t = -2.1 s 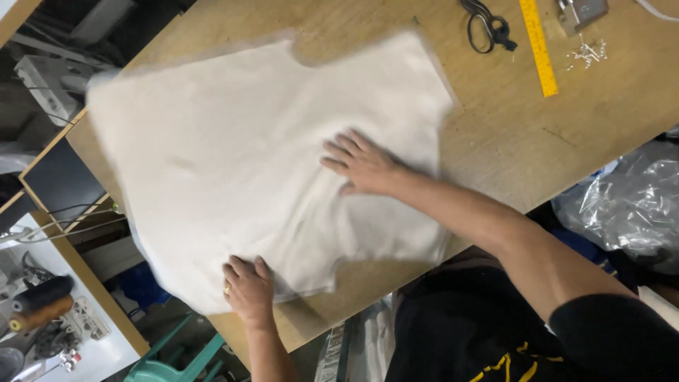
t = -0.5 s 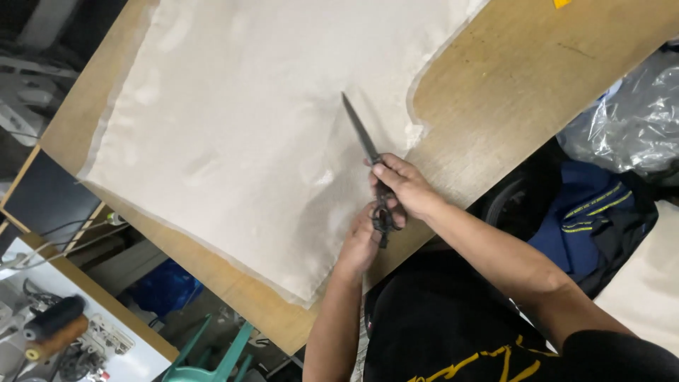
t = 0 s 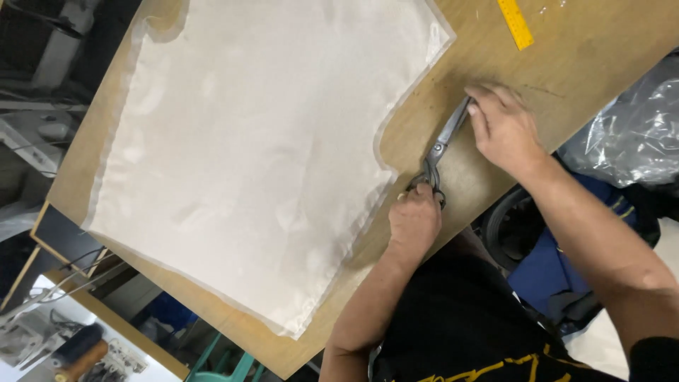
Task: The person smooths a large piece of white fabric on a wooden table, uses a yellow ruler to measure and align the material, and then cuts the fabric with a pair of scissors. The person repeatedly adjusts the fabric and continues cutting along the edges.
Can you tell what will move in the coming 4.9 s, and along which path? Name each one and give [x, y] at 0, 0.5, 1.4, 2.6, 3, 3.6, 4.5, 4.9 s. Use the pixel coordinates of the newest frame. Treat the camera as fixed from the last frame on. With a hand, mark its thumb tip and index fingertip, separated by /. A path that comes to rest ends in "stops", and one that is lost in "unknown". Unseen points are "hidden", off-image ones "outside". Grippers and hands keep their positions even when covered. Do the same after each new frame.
black-handled tailor's scissors: [436, 152] [456, 166] stops
left hand: [435, 199]/[424, 195] [336, 158]/[302, 144] [341, 107]/[315, 86] [210, 269]/[184, 273] [224, 252]/[197, 258] [330, 22]/outside outside outside
right hand: [467, 107]/[463, 89] [434, 61]/[431, 22] [396, 17]/outside unknown

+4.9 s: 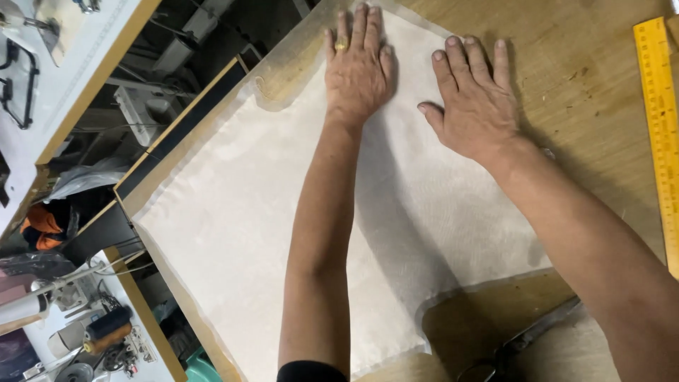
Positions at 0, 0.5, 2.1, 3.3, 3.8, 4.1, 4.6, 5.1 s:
white fabric garment panel: [329, 202] [329, 202] [329, 202] [329, 202] [344, 298] [344, 300] [322, 294] [329, 246]
left hand: [389, 47]/[374, 7] [425, 135]/[416, 91] [352, 346]/[326, 322] outside outside outside outside [283, 369]/[262, 343]
right hand: [419, 106]/[438, 51] [506, 157]/[514, 112] [479, 279]/[496, 267] [402, 367]/[390, 327] outside/[388, 361] outside/[398, 361] outside/[404, 356] [300, 351]/[310, 309]

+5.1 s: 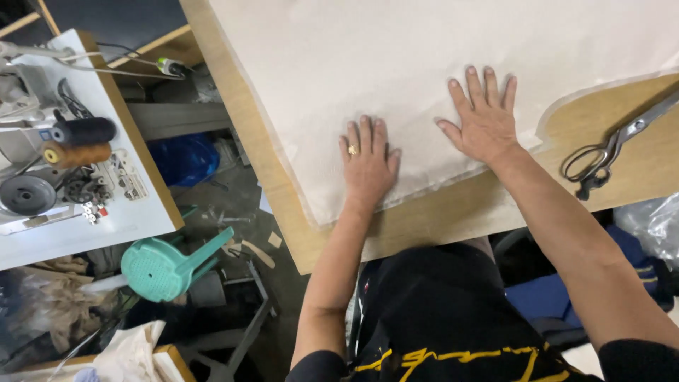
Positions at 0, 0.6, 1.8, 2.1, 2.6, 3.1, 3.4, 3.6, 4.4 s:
white fabric garment panel: [424, 69] [424, 69] [421, 21] [422, 24] outside stops
left hand: [398, 151]/[378, 120] [339, 97]/[318, 73] outside outside outside outside outside [364, 28]/outside [436, 175]/[415, 149]
right hand: [437, 121]/[452, 80] [434, 115]/[444, 69] outside outside outside outside outside outside [637, 103]/outside

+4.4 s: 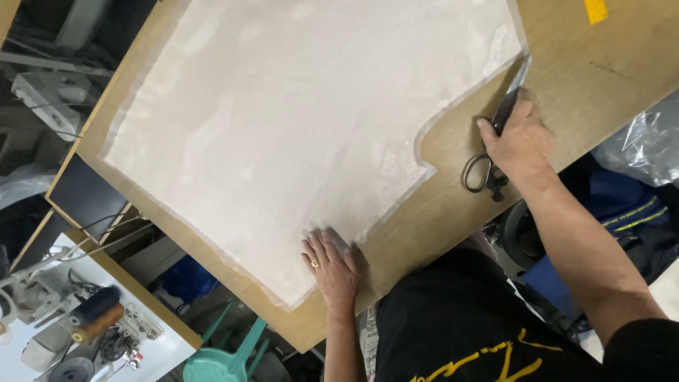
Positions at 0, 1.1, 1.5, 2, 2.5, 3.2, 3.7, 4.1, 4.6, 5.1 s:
black-handled tailor's scissors: [501, 119] [345, 265] [359, 227] [361, 230] [290, 290] [243, 334] [260, 331] [262, 331] [263, 329] [266, 326]
left hand: [348, 248]/[324, 232] [356, 313]/[351, 308] [379, 267]/[373, 267] [380, 264]/[371, 245] [295, 332]/[291, 323] [224, 376]/[217, 355] [232, 371]/[239, 349] [231, 370]/[236, 363] [234, 367]/[239, 361] [238, 364]/[242, 358]
right hand: [479, 121]/[525, 94] [361, 250]/[360, 234] [450, 32]/outside unknown

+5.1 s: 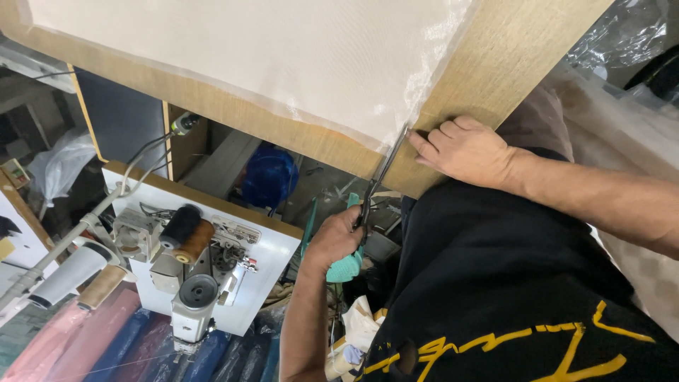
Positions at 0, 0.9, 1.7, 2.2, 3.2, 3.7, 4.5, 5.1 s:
black-handled tailor's scissors: [378, 178] [388, 162] [397, 148] [404, 138] [423, 110] [430, 94] [459, 48] [466, 33]
left hand: [364, 227]/[366, 220] [378, 207]/[381, 201] [387, 195]/[386, 187] [393, 191]/[392, 185] [412, 164]/[414, 164] [424, 149]/[425, 142] [451, 108]/[445, 114] [463, 94]/[455, 102]
right hand: [416, 156]/[413, 134] [422, 155]/[415, 131] [423, 154]/[418, 130] [424, 153]/[418, 130] [460, 101]/[458, 63] [460, 97]/[455, 58] [463, 95]/[462, 62] [515, 11]/outside

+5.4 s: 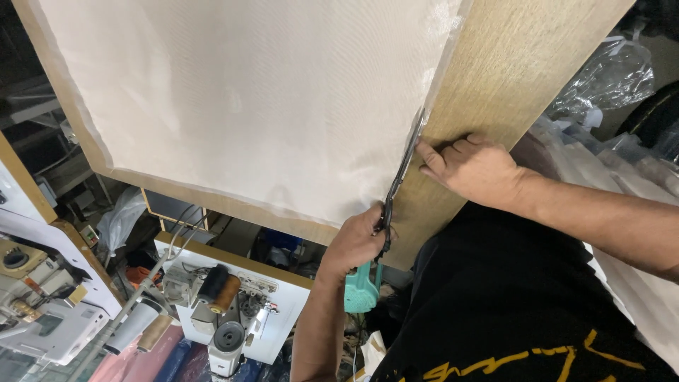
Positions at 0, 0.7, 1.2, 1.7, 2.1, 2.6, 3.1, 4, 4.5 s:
black-handled tailor's scissors: [399, 178] [405, 160] [406, 149] [410, 139] [416, 122] [421, 103] [427, 87] [449, 43] [455, 31]
left hand: [397, 231]/[392, 225] [404, 212]/[399, 211] [406, 199]/[396, 196] [407, 196]/[401, 195] [417, 181]/[407, 183] [424, 165]/[413, 168] [430, 153]/[418, 156] [450, 114]/[446, 115] [454, 103]/[457, 99]
right hand: [427, 167]/[420, 140] [430, 162]/[420, 133] [437, 134]/[431, 101] [439, 131]/[431, 98] [440, 130]/[432, 94] [441, 128]/[432, 90] [460, 75]/[459, 40] [465, 81]/[459, 35] [469, 84]/[457, 36]

